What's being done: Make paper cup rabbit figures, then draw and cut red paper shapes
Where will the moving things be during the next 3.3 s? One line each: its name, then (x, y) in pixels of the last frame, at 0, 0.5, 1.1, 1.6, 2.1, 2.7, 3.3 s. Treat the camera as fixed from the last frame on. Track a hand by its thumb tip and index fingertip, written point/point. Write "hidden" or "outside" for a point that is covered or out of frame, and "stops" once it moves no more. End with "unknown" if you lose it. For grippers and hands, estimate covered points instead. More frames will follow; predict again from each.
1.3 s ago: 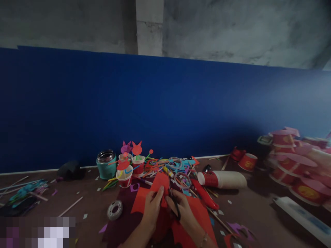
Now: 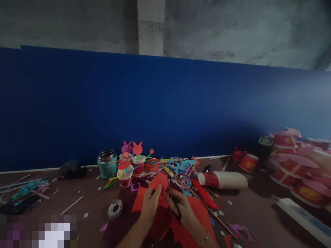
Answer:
left hand: (162, 185)/(161, 194) (162, 184)/(163, 189) (161, 182)/(161, 191) (161, 182)/(159, 192) (162, 184)/(161, 188) stops

